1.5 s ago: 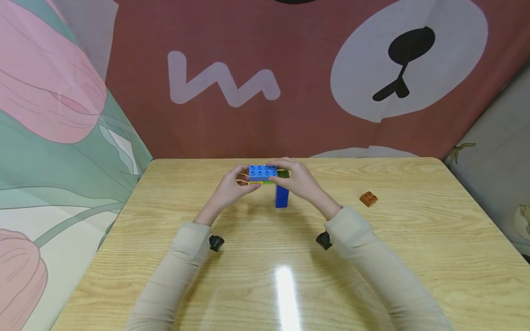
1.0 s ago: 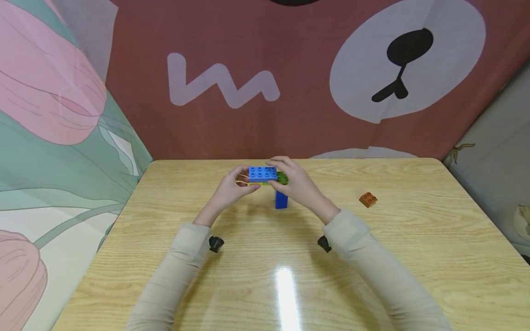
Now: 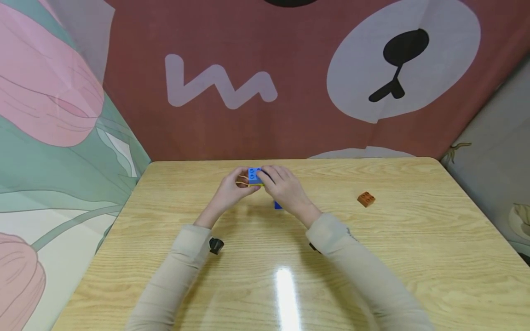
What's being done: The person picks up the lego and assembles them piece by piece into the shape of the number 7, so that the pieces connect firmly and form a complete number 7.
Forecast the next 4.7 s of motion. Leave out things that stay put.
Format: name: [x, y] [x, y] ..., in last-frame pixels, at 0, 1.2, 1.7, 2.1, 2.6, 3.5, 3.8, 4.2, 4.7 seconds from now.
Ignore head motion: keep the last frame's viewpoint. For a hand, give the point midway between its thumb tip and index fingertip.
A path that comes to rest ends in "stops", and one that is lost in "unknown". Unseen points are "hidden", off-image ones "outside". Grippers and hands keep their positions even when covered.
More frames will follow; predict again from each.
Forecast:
dark blue lego column with green plate: [278, 204] [278, 205] [280, 204] [279, 203] [281, 204] [281, 204] [282, 204] [283, 197] [283, 194]
right hand: [264, 177] [265, 179] [268, 178] [267, 179] [268, 180] [268, 180] [269, 179] [272, 180] [286, 181]

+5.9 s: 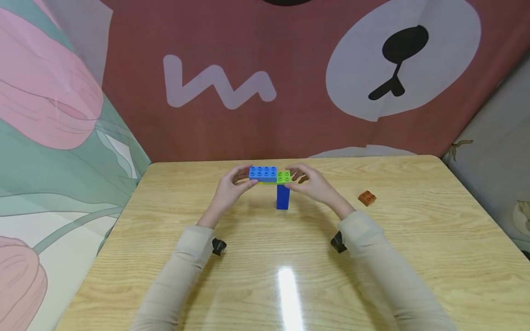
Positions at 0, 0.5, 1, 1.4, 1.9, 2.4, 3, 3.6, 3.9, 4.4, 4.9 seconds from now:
brown lego brick: [367, 198] [367, 198] [367, 198] [367, 198] [367, 198] [365, 198] [357, 187] [334, 171] [314, 166] [290, 170] [283, 172]
right hand: [288, 176] [318, 173] [353, 175] [367, 181] [373, 192] [369, 197] [361, 186] [339, 169] [321, 164] [296, 167] [289, 170]

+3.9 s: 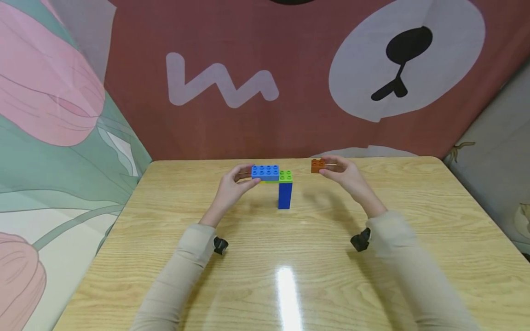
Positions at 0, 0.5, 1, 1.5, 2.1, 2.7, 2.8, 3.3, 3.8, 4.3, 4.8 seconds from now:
brown lego brick: [318, 165] [294, 169] [287, 171] stops
left hand: [259, 172] [259, 172] [259, 173] [259, 173] [272, 177] [277, 176] stops
right hand: [323, 164] [298, 167] [291, 170] [290, 171] [289, 171] [289, 173] [289, 175] [289, 179] stops

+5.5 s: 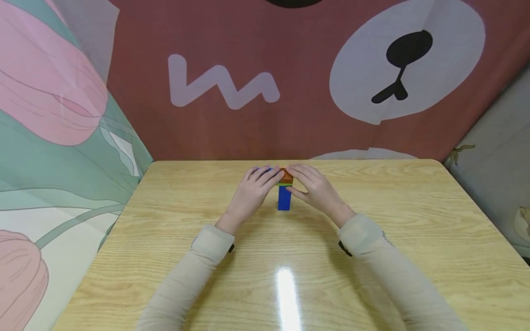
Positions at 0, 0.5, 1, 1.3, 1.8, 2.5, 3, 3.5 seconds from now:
dark blue lego column with green plate: [284, 195] [285, 195] [285, 195] [286, 193] [289, 194] [290, 202] [290, 206] [288, 210]
light blue lego brick: [268, 170] [266, 175] [266, 174] [268, 172] [270, 170] [270, 175] [270, 179] [270, 183]
left hand: [279, 179] [264, 171] [257, 174] [258, 173] [260, 171] [261, 175] [261, 180] [262, 185]
right hand: [290, 179] [290, 177] [291, 176] [294, 172] [299, 170] [297, 178] [295, 184] [295, 188]

